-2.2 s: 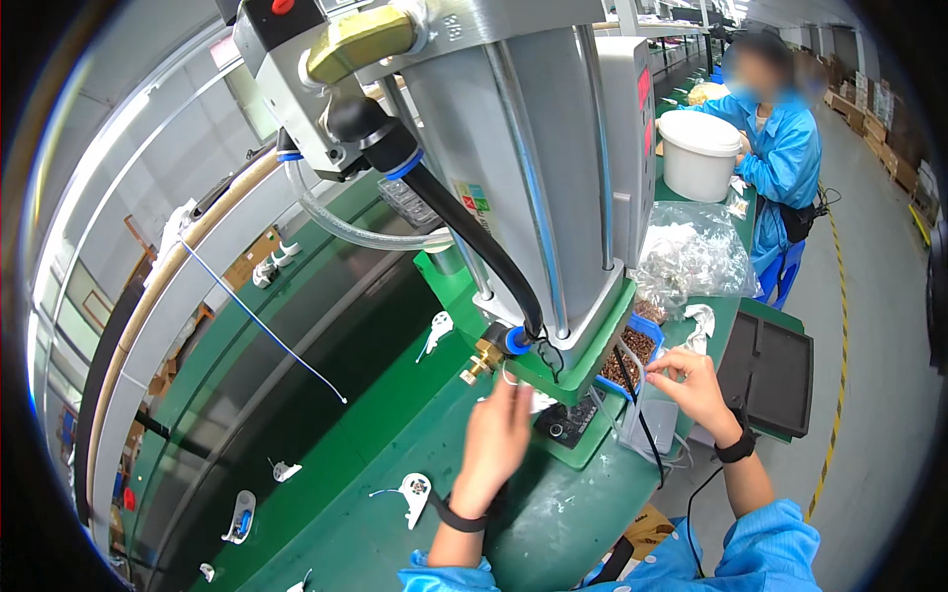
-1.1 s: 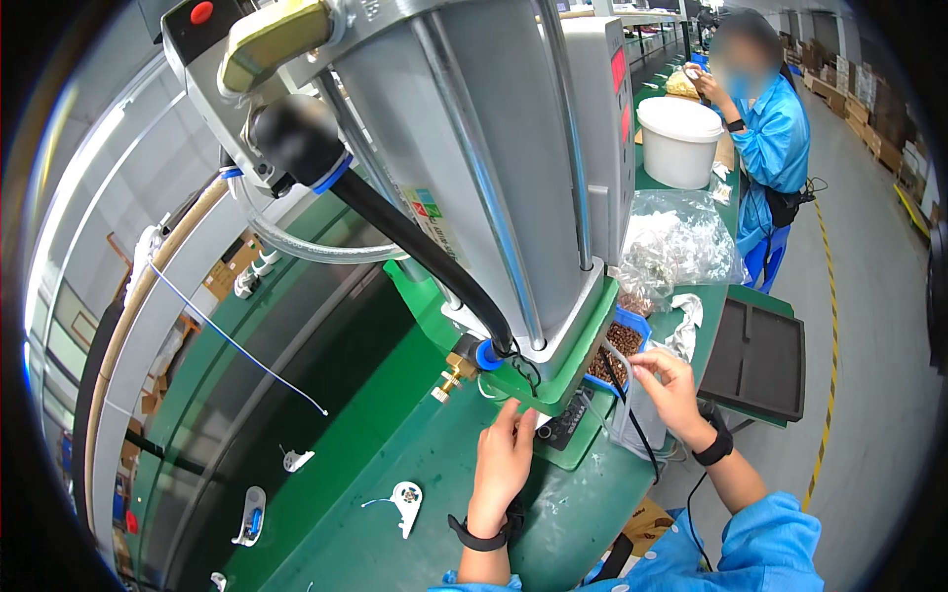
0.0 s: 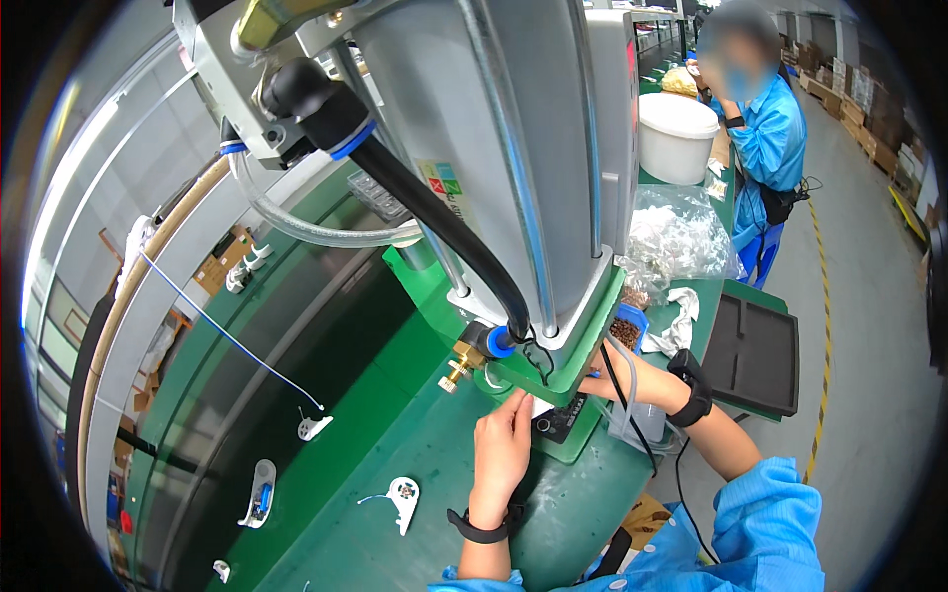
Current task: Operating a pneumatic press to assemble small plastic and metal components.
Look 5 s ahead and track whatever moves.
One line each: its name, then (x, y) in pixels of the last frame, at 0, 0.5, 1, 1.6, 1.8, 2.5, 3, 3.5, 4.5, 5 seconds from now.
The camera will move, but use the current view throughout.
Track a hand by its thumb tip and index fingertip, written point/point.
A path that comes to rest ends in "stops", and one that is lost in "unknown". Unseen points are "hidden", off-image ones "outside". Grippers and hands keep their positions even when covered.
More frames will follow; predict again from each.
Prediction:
white plastic part with metal hub and wire: (539, 406) (536, 414) (542, 407) (465, 385) (438, 429) (425, 318) (443, 300) hidden hidden hidden
white plastic part with metal hub and wire: (313, 428) (313, 428) (313, 428) (313, 428) (313, 428) (313, 428) (344, 391) (379, 385) (573, 415) (572, 400)
left hand: (528, 404)/(527, 389) (529, 403)/(524, 410) (530, 402)/(529, 399) (425, 366)/(430, 358) (404, 363)/(405, 359) (418, 326)/(399, 315) (393, 383)/(370, 367) (405, 382)/(381, 365) (560, 413)/(535, 376) (560, 401)/(539, 392)
right hand: (571, 388)/(561, 348) (629, 364)/(630, 334) (587, 347)/(586, 340) (621, 344)/(620, 337) (641, 362)/(641, 355) (694, 400)/(697, 395) (691, 409)/(693, 403) (692, 414)/(693, 408) (682, 413)/(684, 405) (676, 404)/(678, 397)

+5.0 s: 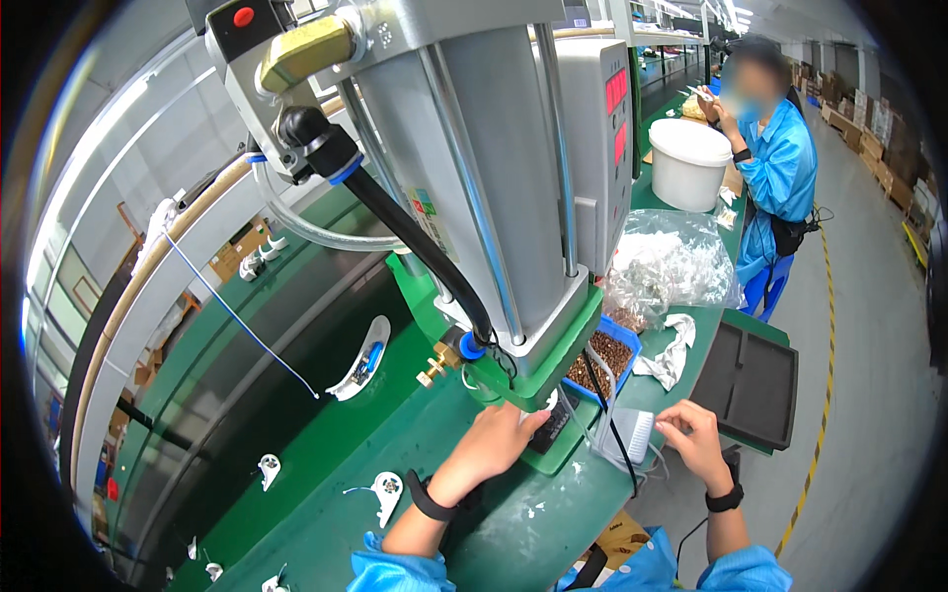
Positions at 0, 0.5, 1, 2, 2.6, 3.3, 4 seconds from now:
white plastic part with metal hub and wire: (544, 404) (532, 410) (520, 413) (513, 408) (513, 408) (524, 406) (423, 410)
white plastic part with metal hub and wire: (268, 471) (268, 471) (268, 471) (268, 471) (268, 471) (268, 471) (364, 361)
left hand: (545, 411)/(527, 401) (541, 415)/(520, 396) (534, 422)/(514, 416) (535, 418)/(516, 423) (537, 421)/(512, 431) (518, 411)/(518, 400) (378, 367)/(358, 367)
right hand: (659, 425)/(662, 419) (612, 391)/(613, 387) (614, 387)/(611, 382) (550, 403)/(545, 367) (611, 378)/(613, 358) (572, 364)/(569, 353) (618, 388)/(621, 380)

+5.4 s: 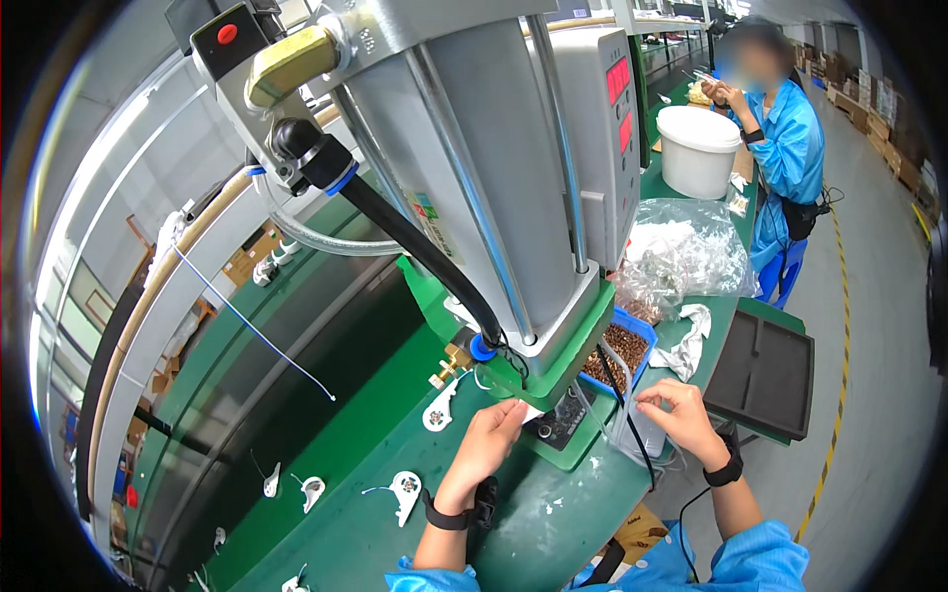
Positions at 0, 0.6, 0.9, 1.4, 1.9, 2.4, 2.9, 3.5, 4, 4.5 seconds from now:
white plastic part with metal hub and wire: (440, 408) (440, 408) (440, 408) (434, 412) (423, 317) (423, 317) hidden hidden hidden hidden
white plastic part with metal hub and wire: (529, 413) (529, 422) (541, 416) (538, 409) (539, 412) (541, 411) (544, 410) (560, 401) (559, 399) (560, 392)
left hand: (521, 405)/(522, 428) (526, 412)/(525, 422) (530, 409)/(526, 424) (463, 432)/(454, 432) (520, 412)/(518, 408) (523, 416)/(520, 417) (524, 418)/(519, 421) (528, 418)/(523, 421) (532, 417)/(526, 419) (523, 410)/(520, 411)
right hand: (643, 407)/(641, 399) (650, 409)/(649, 401) (637, 409)/(637, 401) (660, 403)/(660, 395) (632, 391)/(631, 385) (634, 382)/(631, 374) (579, 395)/(579, 383) (617, 375)/(616, 343) (617, 362)/(622, 349) (607, 365)/(604, 357)

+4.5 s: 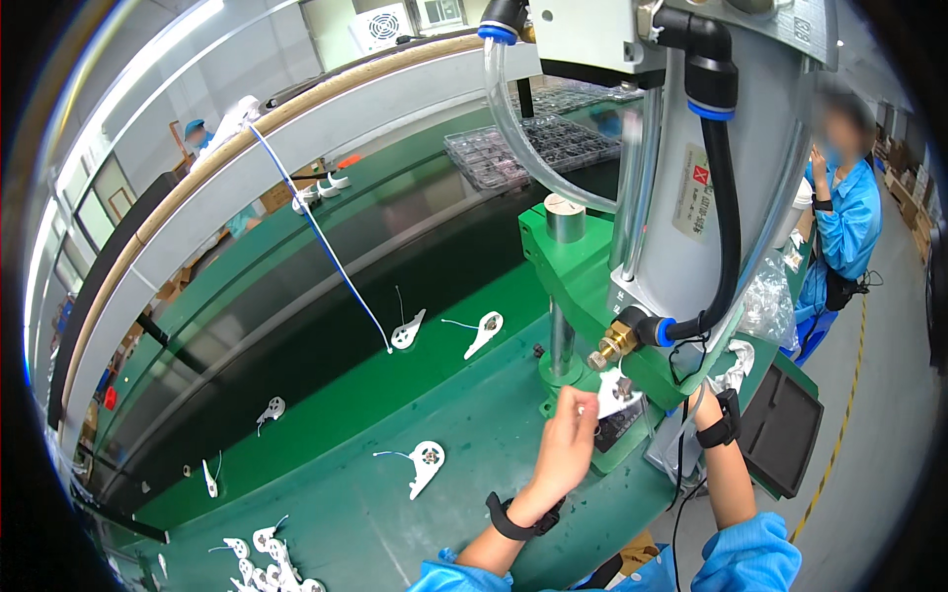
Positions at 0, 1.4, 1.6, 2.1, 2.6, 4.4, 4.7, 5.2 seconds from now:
white plastic part with metal hub and wire: (484, 332) (515, 312) (506, 305) (474, 381) (496, 410) (504, 433) stops
white plastic part with metal hub and wire: (406, 332) hidden hidden (480, 348) (481, 442) (479, 428) stops
white plastic part with metal hub and wire: (210, 480) (210, 480) (210, 480) (210, 480) (210, 480) (298, 448) (303, 448) (396, 443)
left hand: (589, 402)/(584, 402) (523, 321)/(506, 306) (507, 311)/(493, 303) (474, 343)/(488, 353) (508, 422)/(501, 408) (298, 435)/(296, 428) (295, 441)/(292, 433) (384, 439)/(386, 444)
right hand: (655, 377)/(654, 368) (686, 409)/(688, 400) (693, 412)/(695, 404) (686, 420)/(688, 412) (684, 428)/(685, 421) (724, 426)/(724, 419) (720, 427)/(721, 420) (719, 432)/(719, 425)

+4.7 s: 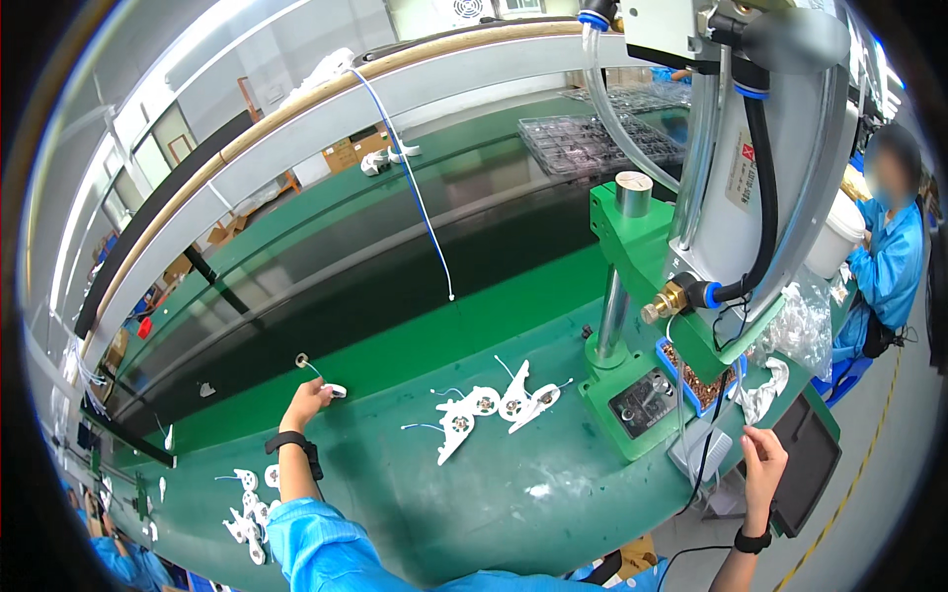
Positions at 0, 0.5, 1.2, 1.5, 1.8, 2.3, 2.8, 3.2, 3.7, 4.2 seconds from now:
white plastic part with metal hub and wire: (477, 401) (477, 401) (482, 361) (614, 379) (639, 387) (652, 383) (656, 382) (651, 389) (650, 390) (652, 382)
white plastic part with metal hub and wire: (335, 391) (434, 390) (527, 295) (527, 295) (527, 295) (527, 295) (527, 295) (527, 295) (527, 295) hidden
left hand: (327, 386)/(324, 378) (418, 393)/(419, 399) (475, 370)/(470, 360) (610, 390)/(612, 362) (639, 386)/(640, 364) (642, 381)/(635, 371) (643, 386)/(635, 368) (631, 396)/(631, 386) (632, 394)/(627, 395) (630, 381)/(628, 378)
right hand: (745, 441)/(747, 433) (743, 445)/(744, 439) (746, 447)/(748, 438) (741, 450)/(743, 440) (748, 453)/(751, 443) (749, 448)/(751, 439) (741, 421)/(741, 412) (712, 420)/(713, 415) (707, 419)/(708, 408) (692, 383)/(692, 370)

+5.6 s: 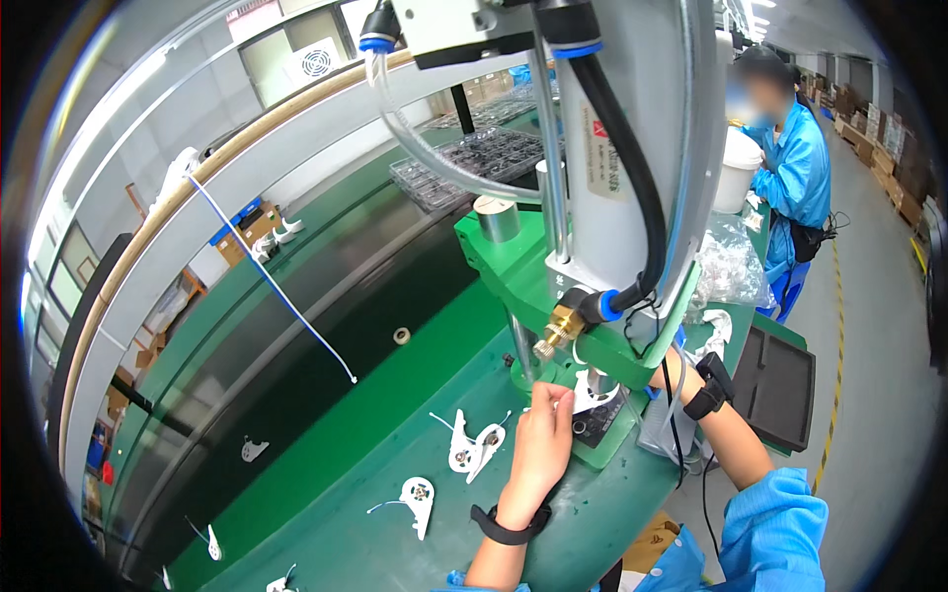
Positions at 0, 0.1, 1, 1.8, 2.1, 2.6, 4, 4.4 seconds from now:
white plastic part with metal hub and wire: (486, 445) (486, 445) (488, 439) (603, 395) (603, 395) (599, 402) (591, 391) (597, 392)
white plastic part with metal hub and wire: (591, 392) (588, 394) (501, 308) (501, 308) (501, 308) (501, 308) (501, 308) hidden
left hand: (570, 395)/(562, 397) (569, 393)/(563, 395) (479, 442)/(461, 432) (574, 394)/(564, 394) (574, 401)/(568, 389) (568, 405)/(554, 387) (580, 405)/(569, 391) (580, 411)/(569, 396)
right hand: (623, 365)/(619, 343) (622, 361)/(618, 339) (660, 354)/(658, 349) (678, 379)/(675, 373) (673, 394)/(672, 388) (655, 400)/(653, 393) (607, 388)/(598, 360) (664, 375)/(668, 345)

